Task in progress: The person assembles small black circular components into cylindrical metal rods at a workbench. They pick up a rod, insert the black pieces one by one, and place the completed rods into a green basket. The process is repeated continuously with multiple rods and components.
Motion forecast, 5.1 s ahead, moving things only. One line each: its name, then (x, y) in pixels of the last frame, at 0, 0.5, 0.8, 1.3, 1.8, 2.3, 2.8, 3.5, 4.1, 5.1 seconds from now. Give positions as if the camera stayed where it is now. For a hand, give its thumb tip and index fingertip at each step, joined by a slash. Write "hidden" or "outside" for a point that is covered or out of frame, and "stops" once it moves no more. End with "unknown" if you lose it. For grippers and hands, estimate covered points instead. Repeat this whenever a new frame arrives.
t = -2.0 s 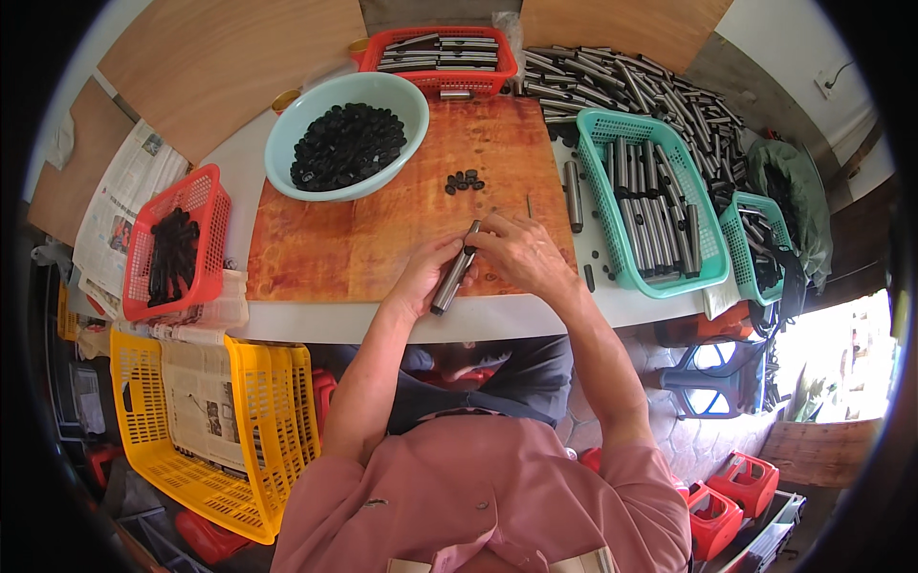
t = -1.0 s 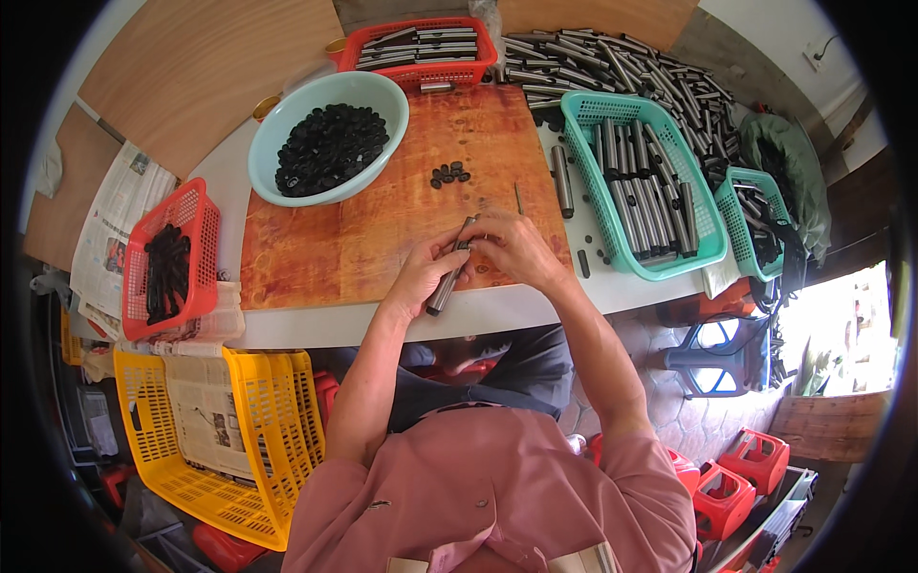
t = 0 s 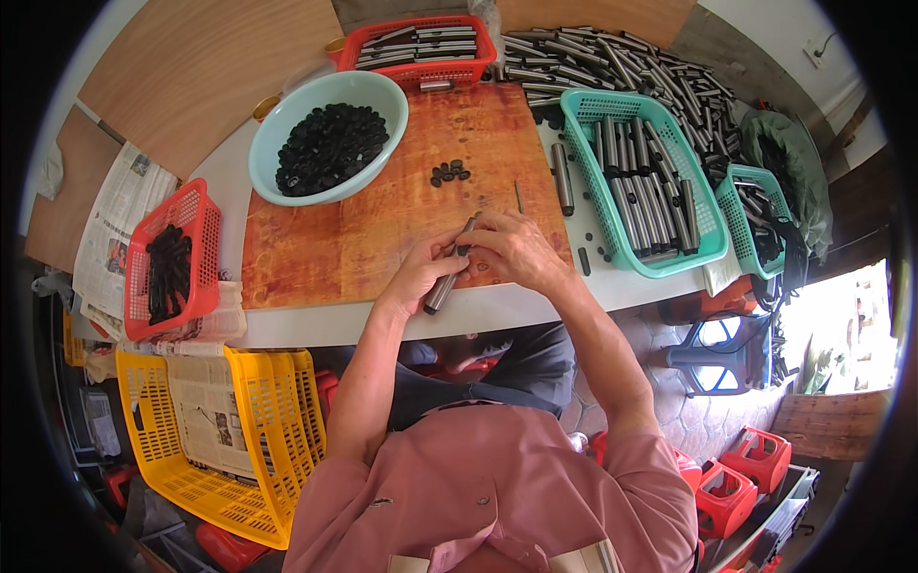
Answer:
left hand: (469, 258)/(479, 240) (465, 244)/(477, 233) (452, 240)/(469, 242) (460, 240)/(471, 253) (455, 245)/(466, 260) (464, 249)/(468, 265) (460, 251)/(463, 270) (452, 256)/(470, 255) (454, 254)/(453, 228) (451, 256)/(471, 255)
right hand: (477, 257)/(465, 240) (473, 250)/(462, 230) (473, 230)/(475, 210) (468, 225)/(468, 212) (466, 230)/(465, 216) (468, 229)/(467, 211) (464, 234)/(462, 211) (474, 242)/(480, 221) (465, 256)/(468, 241) (484, 263)/(471, 246)

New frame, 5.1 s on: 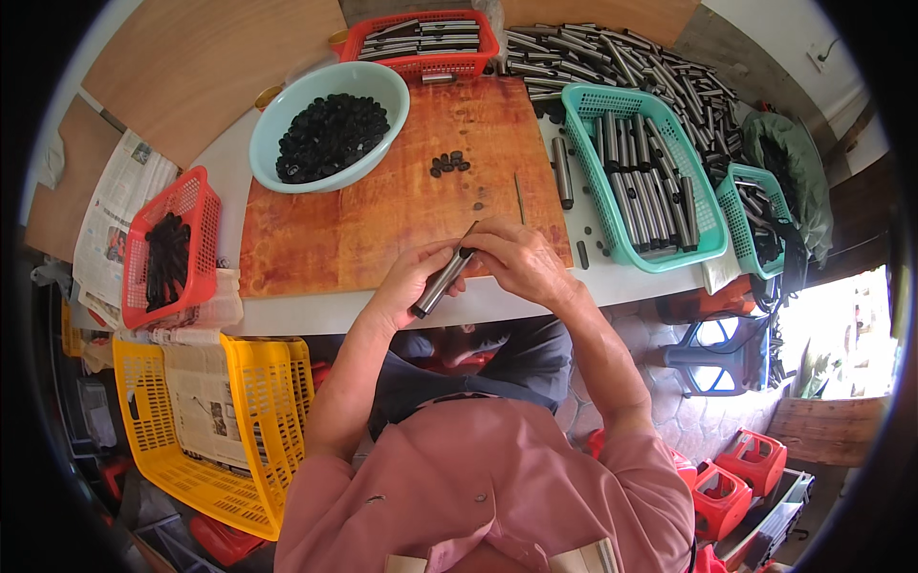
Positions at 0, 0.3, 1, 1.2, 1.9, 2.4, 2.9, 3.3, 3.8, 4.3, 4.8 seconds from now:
metal rod with black tip: (446, 274) (448, 277) (445, 279) (450, 267) (447, 277) (449, 280) (448, 279) (446, 276) (445, 279) (443, 288) (440, 249)
left hand: (448, 246)/(469, 246) (451, 249)/(470, 258) (457, 263)/(467, 255) (457, 266)/(467, 251) (452, 268)/(464, 258) (453, 266)/(464, 257) (453, 275)/(464, 261) (455, 286)/(458, 263) (449, 278)/(458, 265) (450, 273)/(462, 269) (447, 258)/(442, 246)
right hand: (482, 253)/(469, 236) (476, 267)/(460, 246) (479, 258)/(467, 230) (481, 257)/(473, 225) (464, 268)/(464, 231) (463, 269)/(460, 232) (464, 272)/(466, 243) (472, 277)/(469, 253) (462, 278)/(458, 246) (462, 277)/(457, 242) (466, 232)/(462, 220)

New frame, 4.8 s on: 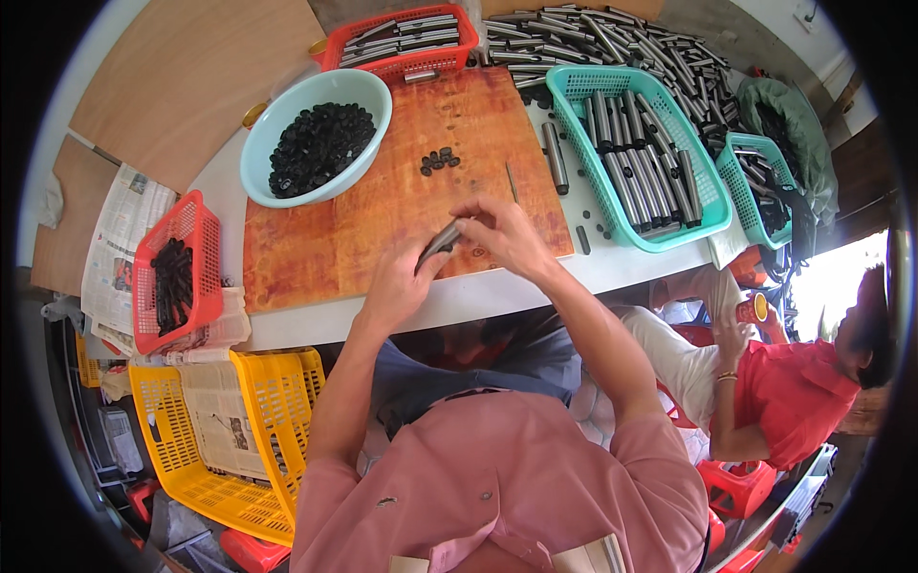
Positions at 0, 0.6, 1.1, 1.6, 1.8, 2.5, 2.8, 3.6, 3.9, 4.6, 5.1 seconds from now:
metal rod with black tip: (436, 248) (436, 220) (434, 222) (431, 231) (429, 232) (433, 231) (428, 231) (417, 211) (396, 227) (398, 221) (407, 248)
left hand: (444, 256)/(438, 244) (438, 232)/(432, 210) (438, 229)/(434, 212) (441, 234)/(434, 220) (440, 235)/(434, 221) (441, 234)/(432, 223) (440, 232)/(430, 222) (424, 215)/(416, 212) (387, 205)/(402, 216) (389, 207)/(405, 205) (395, 212)/(406, 222)
right hand: (460, 228)/(456, 216) (458, 210)/(449, 200) (439, 190)/(444, 190) (420, 184)/(430, 185) (419, 184)/(431, 184) (420, 179)/(433, 183) (418, 176)/(431, 182) (433, 149)/(434, 170) (438, 156)/(438, 177) (419, 162)/(417, 153) (315, 195)/(296, 170)

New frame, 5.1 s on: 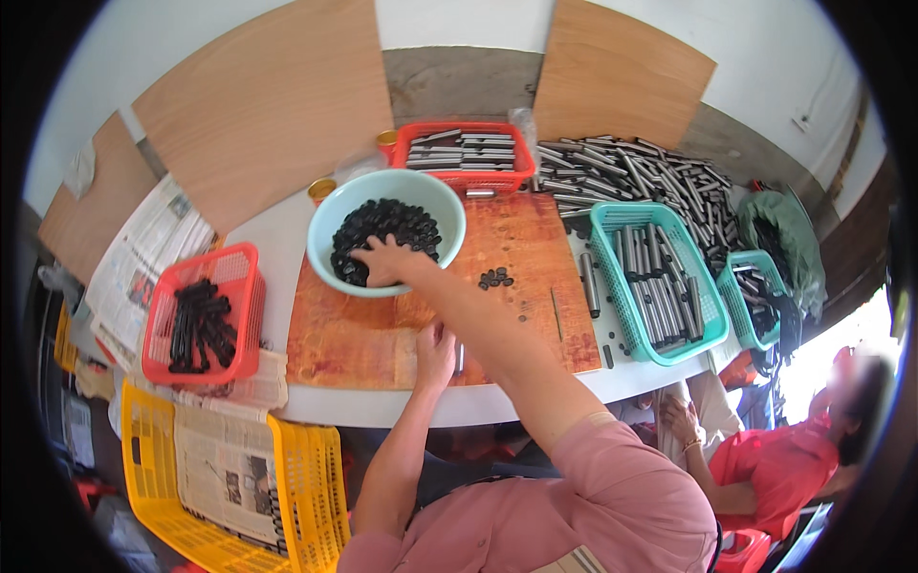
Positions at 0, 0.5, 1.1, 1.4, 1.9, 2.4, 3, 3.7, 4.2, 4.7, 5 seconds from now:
metal rod with black tip: (459, 351) (454, 344) (463, 327) (459, 329) (457, 328) (456, 329) (455, 328) (448, 323) (474, 327) stops
handful of black caps: hidden hidden (396, 237) (477, 220) (513, 262) stops
small black oval cap: hidden hidden hidden hidden hidden hidden (508, 301) (507, 323) (509, 331) (510, 329) (501, 322)
left hand: (453, 317)/(460, 327) (450, 317)/(455, 331) (458, 314)/(466, 310) (458, 315)/(465, 310) (454, 313)/(460, 309) (456, 313)/(461, 308) (452, 311)/(461, 313) (441, 307)/(455, 306) (463, 312)/(479, 306) (461, 313)/(479, 308) (470, 314)/(485, 311)
right hand: (371, 284)/(353, 253) (376, 275)/(373, 267) (393, 243)/(388, 238) (478, 232)/(471, 226) (512, 268)/(508, 249) (541, 273)/(536, 268) (514, 301)/(513, 295) (512, 328)/(514, 319) (512, 338)/(517, 331) (514, 336)/(520, 322) (505, 333)/(509, 318)

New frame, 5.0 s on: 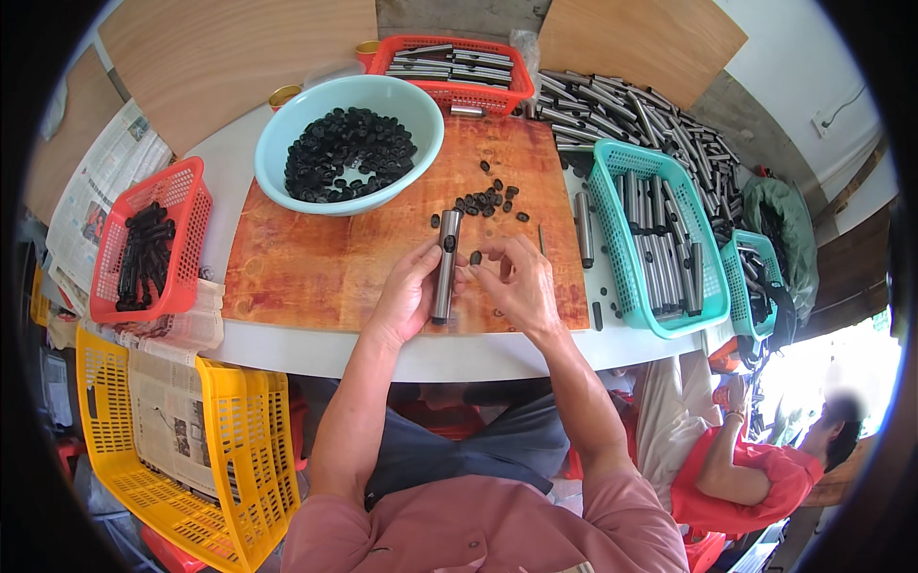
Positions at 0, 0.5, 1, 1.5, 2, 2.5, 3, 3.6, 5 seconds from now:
metal rod with black tip: (445, 266) (451, 273) (447, 281) (450, 283) (461, 263) (466, 264) (462, 268) (452, 276) (457, 276)
left hand: (437, 245)/(456, 243) (449, 251)/(465, 238) (448, 254)/(465, 258) (458, 256)/(466, 273) (466, 273)/(468, 249) (459, 279)/(466, 254) (464, 278)/(464, 260) (465, 282)/(457, 267) (466, 283)/(460, 269)
right hand: (478, 273)/(485, 255) (467, 263)/(472, 248) (468, 268)/(475, 242) (468, 245)/(470, 226) (484, 251)/(479, 234) (487, 264)/(483, 245) (478, 245)/(478, 238) (453, 220)/(464, 223) (467, 210)/(471, 222)

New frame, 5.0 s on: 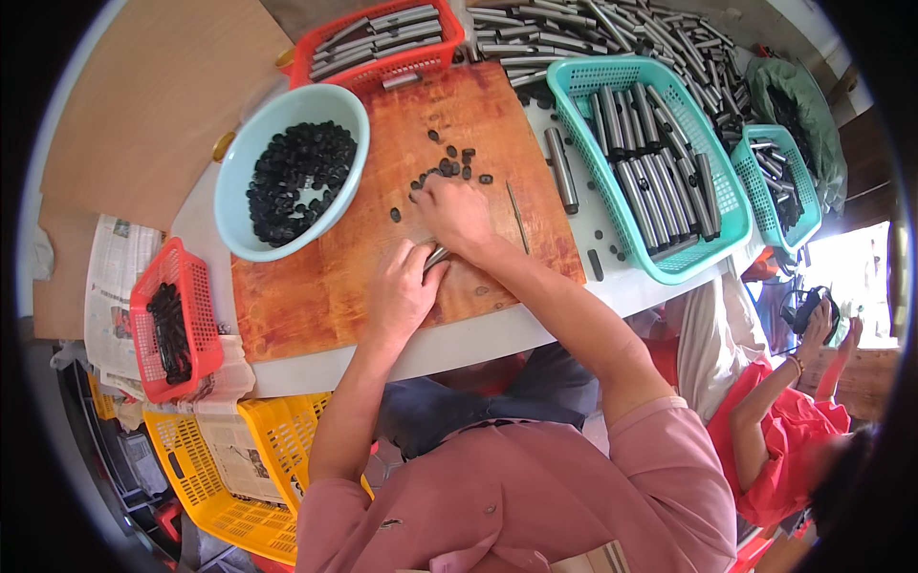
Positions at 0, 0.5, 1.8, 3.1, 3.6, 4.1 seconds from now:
metal rod with black tip: (433, 259) (385, 374) hidden hidden hidden hidden
left hand: (443, 264)/(431, 254) (378, 364)/(390, 351) (327, 442)/(325, 439) (212, 450)/(205, 437) (194, 254)/(189, 245) (221, 184)/(207, 175)
right hand: (424, 189)/(434, 197) (444, 166)/(449, 182) (449, 160)/(471, 168) (424, 191)/(434, 196) (419, 192)/(432, 193) (397, 198)/(403, 183)

